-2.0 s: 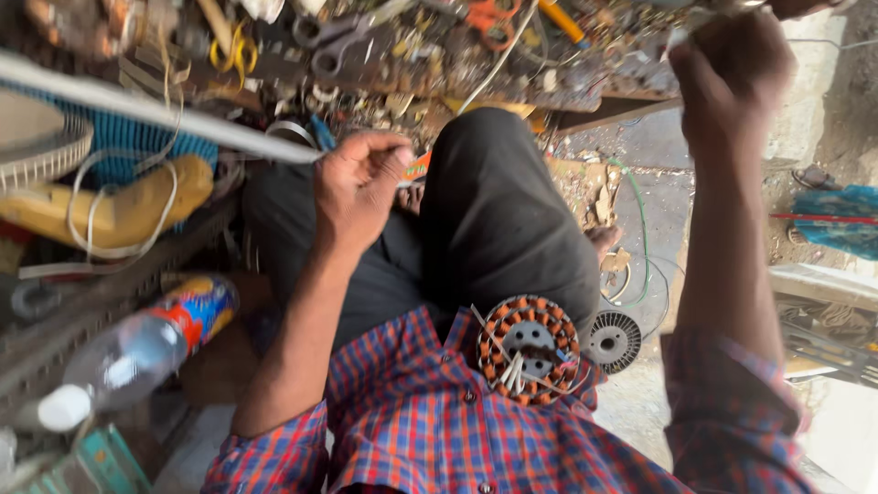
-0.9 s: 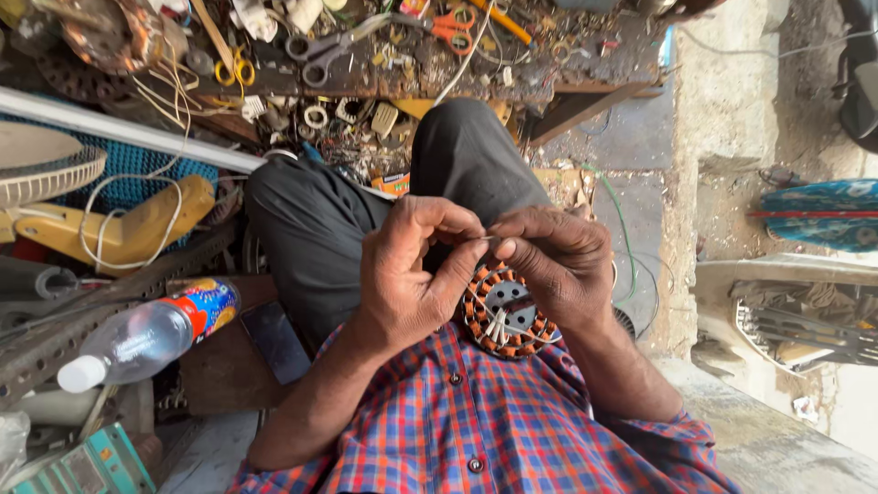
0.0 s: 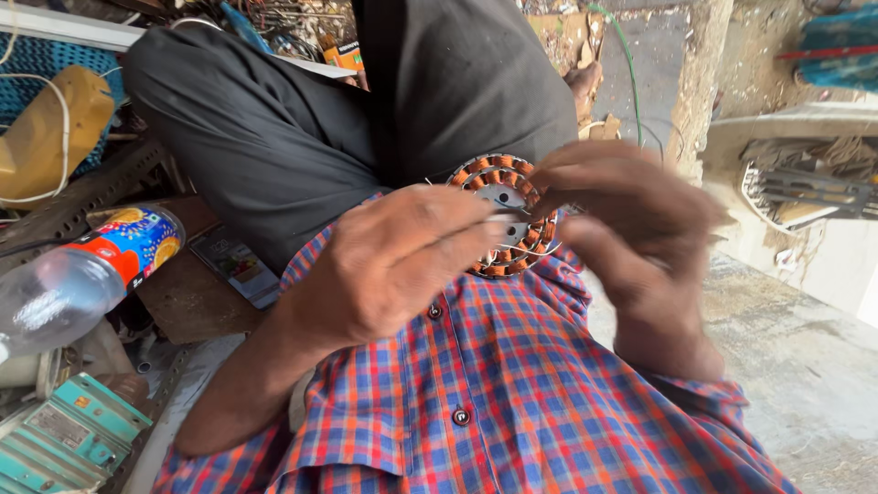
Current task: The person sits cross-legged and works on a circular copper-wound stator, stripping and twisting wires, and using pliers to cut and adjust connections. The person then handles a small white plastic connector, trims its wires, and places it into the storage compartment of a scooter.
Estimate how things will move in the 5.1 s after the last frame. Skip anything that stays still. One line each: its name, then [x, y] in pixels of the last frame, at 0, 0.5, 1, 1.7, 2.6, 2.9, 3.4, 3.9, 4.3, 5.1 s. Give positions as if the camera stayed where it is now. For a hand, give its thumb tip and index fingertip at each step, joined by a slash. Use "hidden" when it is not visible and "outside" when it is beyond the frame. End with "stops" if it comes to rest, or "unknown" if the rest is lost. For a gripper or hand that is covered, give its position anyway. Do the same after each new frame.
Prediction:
copper-wound stator: [499, 214] [501, 214] [505, 209] [508, 222] [506, 209] [506, 214] [489, 188] [478, 184] [505, 187] [497, 196]
left hand: [482, 253]/[493, 226] [461, 239]/[469, 230] [473, 241]/[502, 229] [476, 218]/[484, 209] [475, 236]/[484, 228] [473, 237]/[476, 232] [464, 216]/[478, 193] [432, 209]/[440, 194] [479, 214]/[480, 196] [469, 232]/[472, 221]
right hand: [577, 233]/[576, 199] [503, 284]/[511, 234] [503, 283]/[500, 237] [536, 257]/[549, 226] [509, 282]/[506, 240] [505, 282]/[505, 237] [497, 272]/[491, 226] [490, 257]/[485, 220] [509, 258]/[505, 220] [506, 253]/[494, 234]

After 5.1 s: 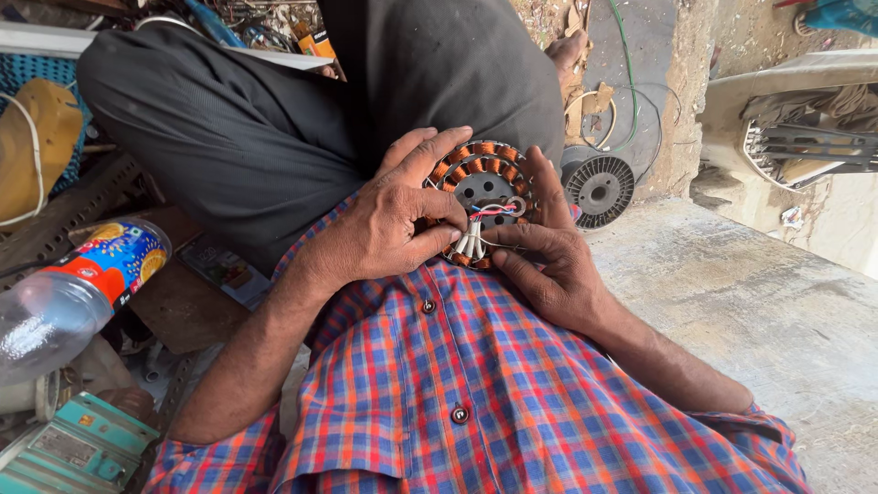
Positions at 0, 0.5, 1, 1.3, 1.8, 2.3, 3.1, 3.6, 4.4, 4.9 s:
copper-wound stator: [481, 202] [485, 201] [482, 178] [481, 176] [487, 170] [500, 167] [482, 176] [482, 176] [469, 183] [474, 180]
short thin wire piece: hidden hidden hidden hidden [536, 236] [511, 227] hidden hidden hidden hidden
left hand: [457, 239]/[459, 228] [454, 238]/[458, 229] [438, 225]/[445, 157] [421, 213]/[419, 139] [436, 230]/[444, 201] [493, 238]/[494, 221] [481, 228]/[509, 207] [390, 187]/[395, 148] [424, 224]/[421, 214] [455, 246]/[436, 142]
right hand: [497, 259]/[483, 240] [509, 231]/[520, 179] [504, 217]/[505, 186] [533, 211]/[545, 181] [539, 234]/[548, 224] [524, 236]/[528, 225] [565, 203]/[576, 192] [559, 216]/[567, 204] [451, 245]/[448, 228] [480, 224]/[482, 212]

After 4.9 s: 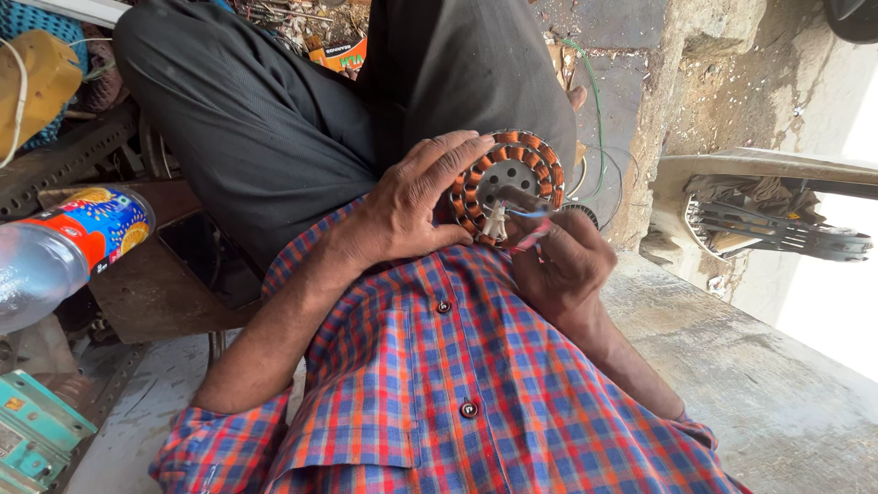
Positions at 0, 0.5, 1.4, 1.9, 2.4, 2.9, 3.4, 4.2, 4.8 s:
copper-wound stator: [505, 187] [516, 187] [515, 181] [518, 179] [517, 179] [515, 182] [513, 166] [571, 151] outside
left hand: [475, 247]/[487, 142] [487, 245]/[506, 153] [487, 242]/[508, 179] [487, 242]/[505, 186] [489, 241]/[509, 183] [483, 234]/[508, 178] [487, 186]/[485, 174] [476, 116]/[505, 76] unknown
right hand: [511, 226]/[519, 213] [517, 218]/[524, 209] [509, 217]/[516, 206] [508, 211]/[515, 202] [505, 216]/[516, 198] [536, 203]/[542, 178] [531, 179]/[538, 159] [664, 138]/[648, 112] unknown

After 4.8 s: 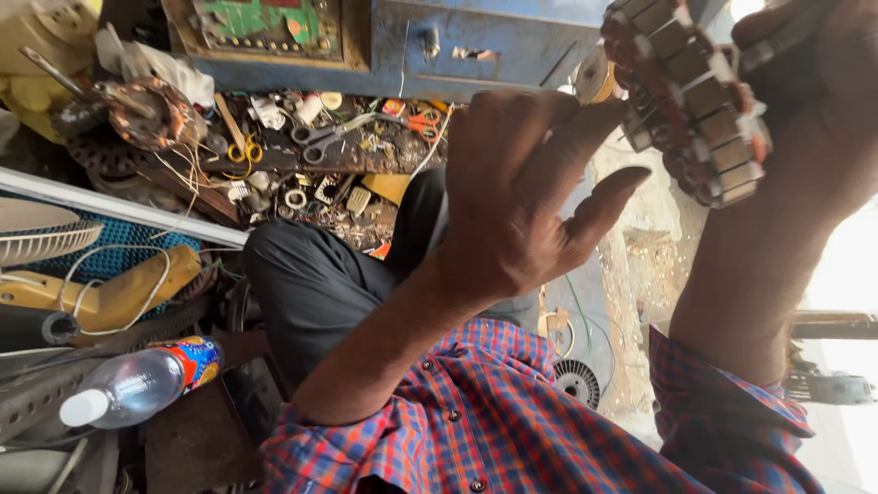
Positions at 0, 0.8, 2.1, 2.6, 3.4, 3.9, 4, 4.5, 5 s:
copper-wound stator: [683, 99] [654, 100] [492, 269] [494, 270] [496, 264] [499, 264] [500, 263] [502, 264] [503, 270]
small white plastic piece: hidden hidden hidden hidden hidden [504, 290] [504, 290] [499, 283] [485, 281]
left hand: [637, 177]/[623, 112] [610, 153]/[614, 113] [482, 323]/[468, 252] unknown
right hand: [844, 10]/[775, 43] [766, 37]/[743, 63] [507, 295]/[514, 285] [505, 303]/[502, 283] [506, 297]/[507, 286] [508, 297]/[507, 291] [511, 295]/[510, 292] [515, 299]/[509, 286] [496, 326]/[505, 297]

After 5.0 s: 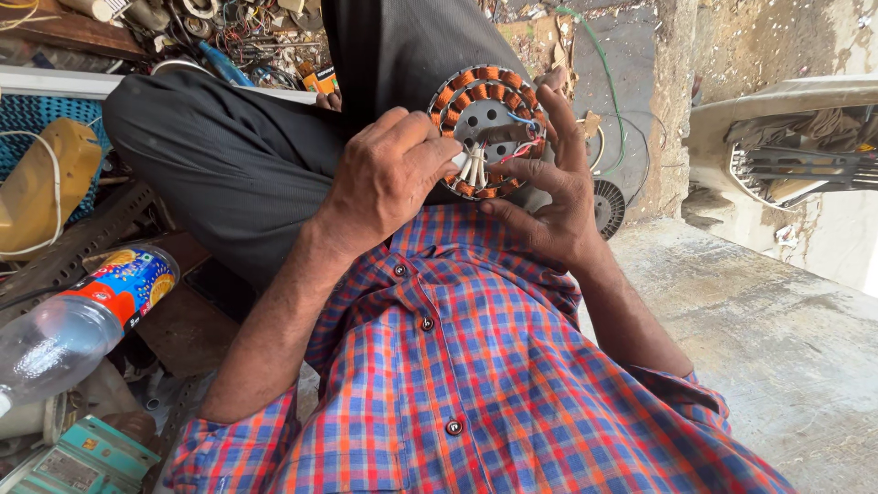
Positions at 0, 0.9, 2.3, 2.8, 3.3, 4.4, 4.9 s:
copper-wound stator: [487, 132] [488, 135] [512, 113] [478, 145] [474, 142] [490, 193] [495, 198]
left hand: [461, 167]/[456, 144] [460, 165]/[456, 158] [451, 154]/[457, 160] [464, 193]/[456, 205] [455, 197]/[445, 213] [473, 225]/[449, 163] [495, 231]/[481, 232]
right hand: [481, 213]/[492, 173] [488, 204]/[505, 164] [545, 86]/[564, 61] [536, 84]/[545, 41] [488, 205]/[469, 193] [500, 214]/[496, 220] [519, 211]/[512, 213]

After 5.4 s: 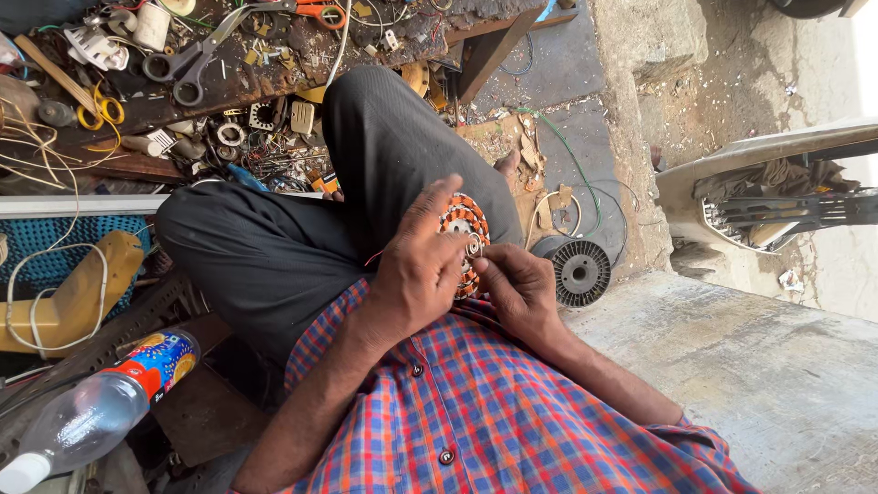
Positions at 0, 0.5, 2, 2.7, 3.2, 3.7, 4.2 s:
left hand: [465, 246]/[467, 240] [467, 249]/[466, 243] [457, 214]/[454, 210] [444, 215]/[447, 203] [471, 266]/[466, 260] [466, 254]/[463, 250] [474, 249]/[470, 236]
right hand: [479, 261]/[474, 260] [481, 256]/[482, 246] [483, 268]/[490, 243] [472, 283]/[462, 275] [467, 272]/[460, 274] [479, 265]/[474, 261] [484, 256]/[496, 246]

